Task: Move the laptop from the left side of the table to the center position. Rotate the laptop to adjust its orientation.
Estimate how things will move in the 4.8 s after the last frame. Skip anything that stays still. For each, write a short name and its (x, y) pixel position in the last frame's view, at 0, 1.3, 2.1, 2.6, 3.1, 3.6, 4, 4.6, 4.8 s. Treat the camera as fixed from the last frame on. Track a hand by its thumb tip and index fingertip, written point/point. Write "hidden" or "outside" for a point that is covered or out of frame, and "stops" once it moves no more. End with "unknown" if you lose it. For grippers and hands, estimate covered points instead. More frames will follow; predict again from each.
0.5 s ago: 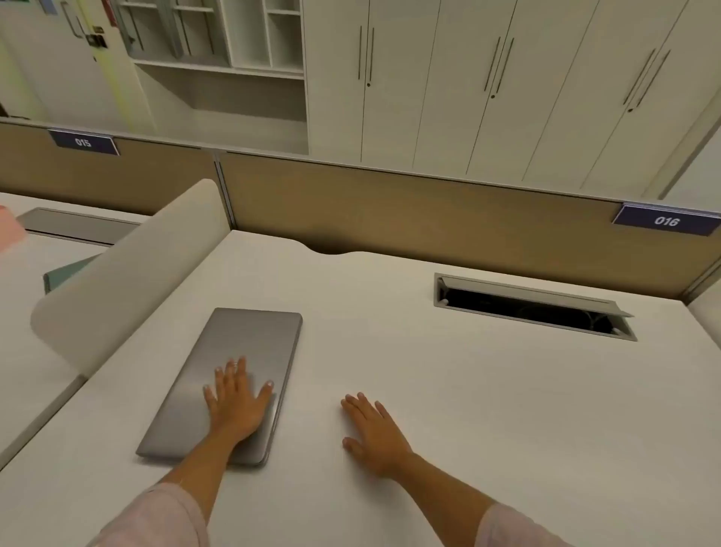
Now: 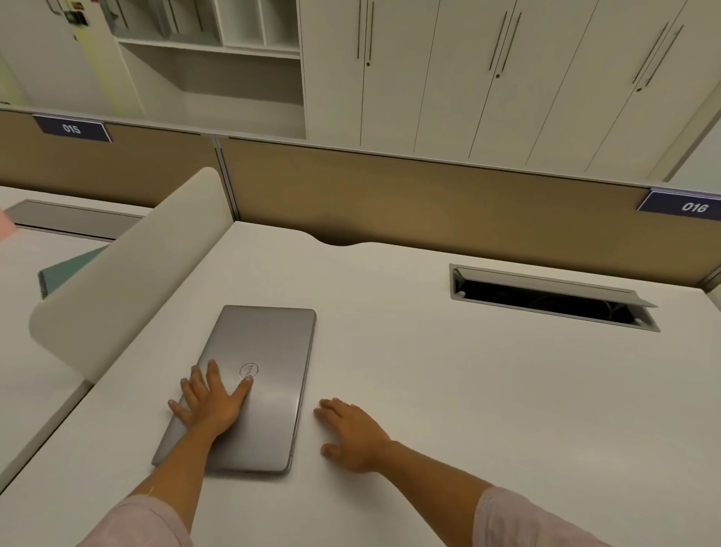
silver Dell laptop: (247, 377) (283, 394) (379, 404) (442, 410) (452, 418) stops
left hand: (250, 376)/(210, 363) (247, 386)/(235, 436) (329, 391)/(332, 432) (400, 408)/(394, 442) (415, 422)/(403, 459) (414, 419)/(410, 471) (408, 411)/(385, 436) (395, 386)/(369, 373) (397, 388)/(366, 370)
right hand: (324, 441)/(319, 401) (343, 415)/(351, 409) (445, 408)/(443, 433) (510, 395)/(518, 411) (506, 399)/(522, 415) (505, 418)/(522, 419) (492, 421)/(511, 402) (437, 499)/(446, 430) (440, 502)/(444, 431)

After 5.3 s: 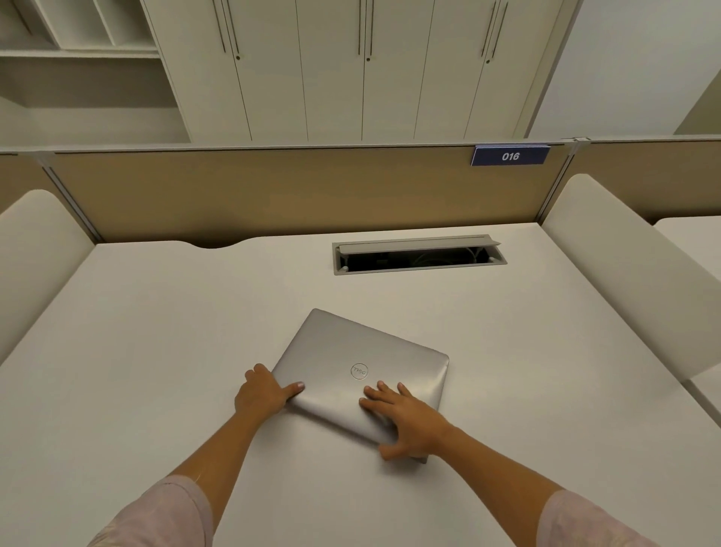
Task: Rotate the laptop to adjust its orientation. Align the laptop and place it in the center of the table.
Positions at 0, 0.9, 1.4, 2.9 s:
silver Dell laptop: (359, 374) (393, 364) (393, 363) (392, 353)
left hand: (303, 383)/(262, 377) (352, 399)/(311, 401) (368, 418)/(363, 376) (354, 400)/(356, 364)
right hand: (382, 447)/(363, 395) (458, 410)/(432, 381) (436, 408)/(427, 376) (433, 392)/(423, 364)

